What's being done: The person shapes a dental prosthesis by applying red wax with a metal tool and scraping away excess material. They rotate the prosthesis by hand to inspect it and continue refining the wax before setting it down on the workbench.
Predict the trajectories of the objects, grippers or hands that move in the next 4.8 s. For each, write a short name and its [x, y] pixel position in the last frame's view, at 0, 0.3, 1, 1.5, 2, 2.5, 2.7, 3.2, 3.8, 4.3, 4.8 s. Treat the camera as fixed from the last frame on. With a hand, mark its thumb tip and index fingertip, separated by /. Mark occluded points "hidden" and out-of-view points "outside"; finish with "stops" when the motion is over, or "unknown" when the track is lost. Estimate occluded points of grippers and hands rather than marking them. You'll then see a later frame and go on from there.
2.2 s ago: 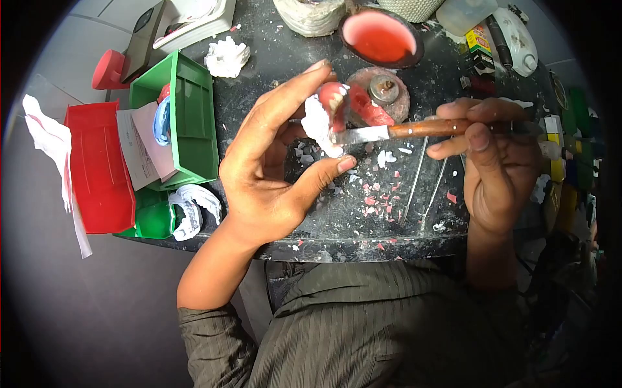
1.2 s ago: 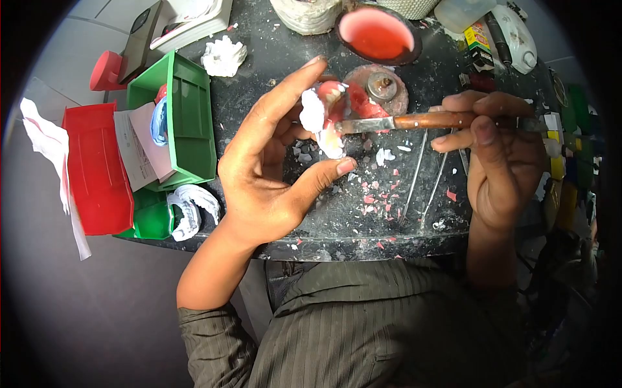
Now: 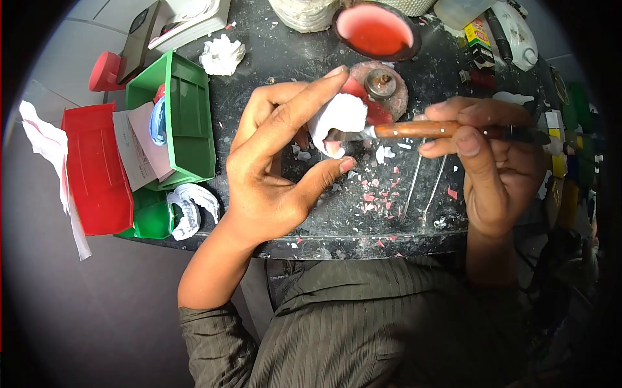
dental prosthesis on white plaster cast: [336, 121] [335, 121] [322, 109] [326, 113] [313, 100] [315, 101] [318, 103] [323, 107] [323, 106] [310, 105] [311, 105]
wax knife with wooden handle: [432, 129] [433, 133] [463, 99] [447, 117] [484, 84] [492, 72] [481, 100] [454, 122] [480, 86] [452, 141] [452, 141]
left hand: [347, 170]/[333, 76] [347, 169]/[333, 77] [350, 162]/[303, 68] [353, 165]/[308, 69] [340, 152]/[285, 55] [339, 154]/[284, 53] [340, 157]/[285, 55] [347, 168]/[294, 58] [344, 161]/[290, 56] [341, 159]/[286, 64] [342, 160]/[289, 66]
right hand: [471, 131]/[446, 138] [467, 137]/[460, 118] [515, 111]/[494, 86] [497, 122]/[477, 98] [528, 97]/[519, 75] [544, 110]/[533, 76] [542, 120]/[527, 89] [505, 142]/[499, 106] [527, 100]/[516, 75] [504, 167]/[504, 122] [500, 162]/[503, 123]

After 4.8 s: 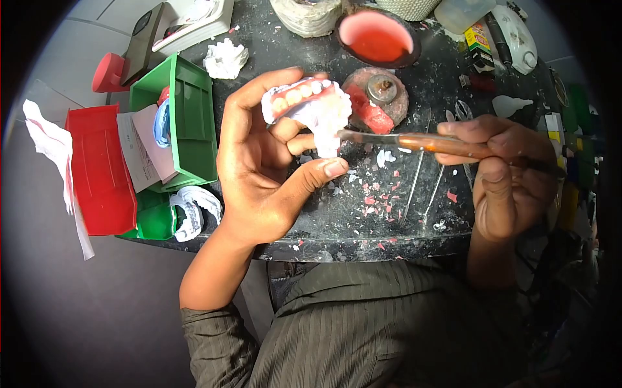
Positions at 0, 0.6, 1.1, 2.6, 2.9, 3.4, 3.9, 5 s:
dental prosthesis on white plaster cast: [312, 111] [323, 117] [326, 117] [313, 112] [314, 124] [316, 138] [315, 141] [306, 140]
wax knife with wooden handle: [449, 145] [453, 137] [438, 147] [469, 91] [477, 72] [433, 124] [435, 116] [478, 73]
left hand: [342, 163]/[290, 72] [350, 169]/[306, 72] [348, 167]/[307, 70] [281, 124]/[295, 71] [283, 110]/[310, 98] [268, 132]/[315, 115] [259, 131]/[315, 115] [248, 115]/[317, 105]
right hand: [496, 165]/[499, 127] [508, 156]/[502, 120] [485, 162]/[484, 126] [518, 102]/[509, 82] [515, 93]/[507, 72] [482, 124]/[452, 117] [478, 125]/[444, 134] [526, 106]/[509, 80]

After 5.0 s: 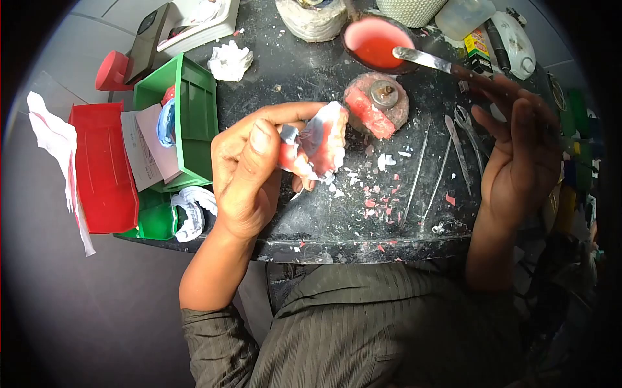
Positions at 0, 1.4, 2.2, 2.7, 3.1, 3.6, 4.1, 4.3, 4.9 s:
dental prosthesis on white plaster cast: [315, 143] [334, 134] [335, 134] [335, 134] [333, 134] [326, 131] [323, 134] [320, 133] [308, 132]
wax knife with wooden handle: [478, 81] [444, 128] [455, 123] [445, 128] [445, 130] [475, 90] [443, 118] [444, 117] [450, 120]
left hand: [261, 116]/[324, 109] [292, 131]/[322, 104] [289, 125]/[327, 105] [299, 127]/[326, 107] [292, 129]/[320, 107] [278, 112]/[321, 106] [271, 108]/[324, 110] [266, 106]/[321, 110] [240, 95]/[324, 107]
right hand: [524, 112]/[507, 87] [492, 144]/[475, 128] [501, 143]/[491, 114] [482, 152]/[481, 128] [487, 147]/[487, 119] [521, 119]/[507, 99] [487, 131]/[454, 137] [487, 133]/[454, 136] [495, 143]/[461, 141]

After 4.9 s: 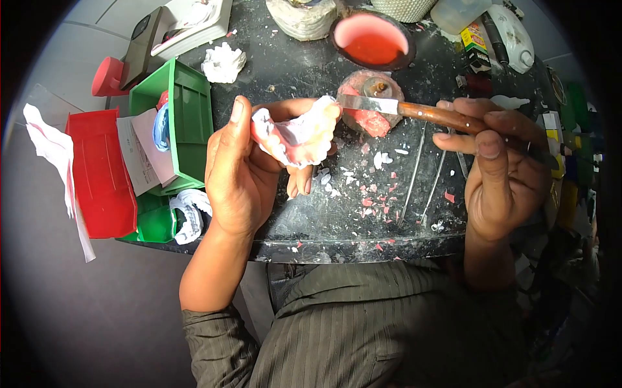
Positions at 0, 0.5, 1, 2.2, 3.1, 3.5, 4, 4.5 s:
dental prosthesis on white plaster cast: [298, 134] [298, 134] [296, 133] [313, 135] [310, 130] [317, 130] [320, 117] [316, 117]
wax knife with wooden handle: [444, 117] [445, 120] [445, 122] [424, 149] [437, 146] [469, 79] [437, 140] [438, 144]
left hand: [228, 100]/[314, 107] [227, 103]/[313, 104] [228, 102]/[312, 103] [257, 111]/[309, 106] [260, 110]/[309, 105] [256, 120]/[307, 100] [276, 139]/[303, 85] [271, 141]/[296, 84]
right hand: [492, 140]/[457, 139] [491, 148]/[467, 130] [492, 144]/[486, 113] [460, 163]/[464, 135] [488, 145]/[488, 113] [517, 109]/[512, 81] [486, 162]/[487, 126] [484, 163]/[486, 133]

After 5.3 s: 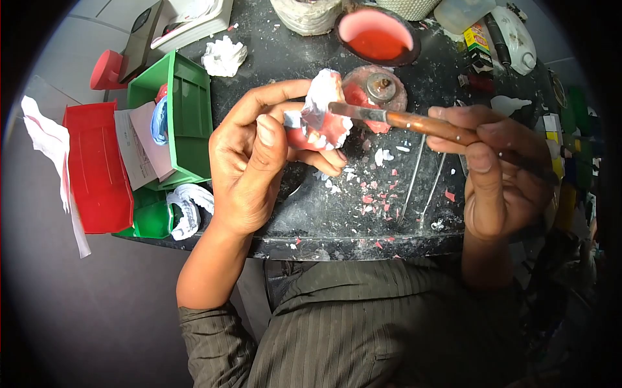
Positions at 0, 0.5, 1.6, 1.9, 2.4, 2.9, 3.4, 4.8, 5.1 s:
dental prosthesis on white plaster cast: [320, 114] [319, 119] [321, 119] [320, 123] [320, 125] [317, 125] [318, 128] [328, 132] [327, 135]
wax knife with wooden handle: [439, 129] [467, 84] [441, 124] [439, 109] [442, 110] [446, 116] [476, 73] [450, 119] [453, 110]
left hand: [269, 116]/[313, 89] [263, 114]/[312, 94] [262, 112]/[315, 95] [254, 108]/[316, 96] [242, 103]/[316, 95] [247, 101]/[319, 98] [247, 104]/[321, 100] [269, 109]/[327, 104] [270, 111]/[331, 107]
right hand: [483, 147]/[486, 114] [530, 118]/[517, 86] [487, 132]/[452, 142] [486, 115]/[454, 121] [491, 118]/[454, 127] [494, 122]/[462, 112] [523, 103]/[515, 76] [501, 121]/[460, 132] [503, 118]/[460, 130]

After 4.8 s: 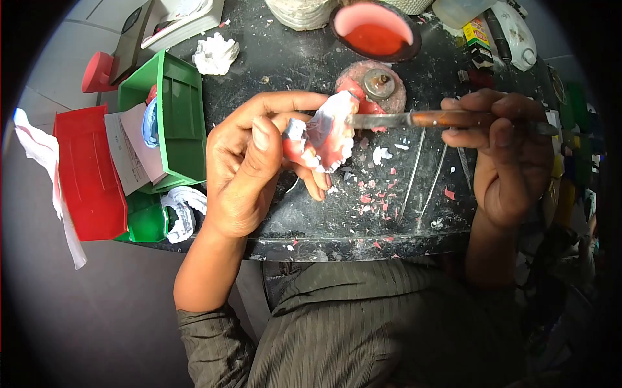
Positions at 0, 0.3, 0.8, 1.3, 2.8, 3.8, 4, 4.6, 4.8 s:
dental prosthesis on white plaster cast: [323, 134] [322, 136] [322, 131] [321, 110] [302, 103] [232, 74] [237, 77] [290, 86] [335, 108]
wax knife with wooden handle: [452, 118] [455, 108] [451, 114] [451, 119] [476, 87] [434, 125] hidden hidden hidden
wax-covered spirit lamp: [372, 92] [372, 92] [372, 92] [372, 92] [372, 92] [372, 92] [391, 113] [367, 123] [367, 123]
left hand: [258, 112]/[322, 103] [259, 114]/[326, 106] [260, 112]/[320, 101] [268, 134]/[294, 72] [323, 148]/[274, 60] [167, 95]/[221, 54] [183, 110]/[223, 50] [312, 135]/[257, 52] [353, 153]/[316, 69]
right hand: [506, 121]/[463, 133] [507, 118]/[462, 130] [504, 120]/[458, 135] [509, 123]/[460, 134] [522, 97]/[508, 78] [444, 99]/[472, 66] [397, 134]/[417, 70] [431, 156]/[445, 117] [458, 162]/[475, 120]

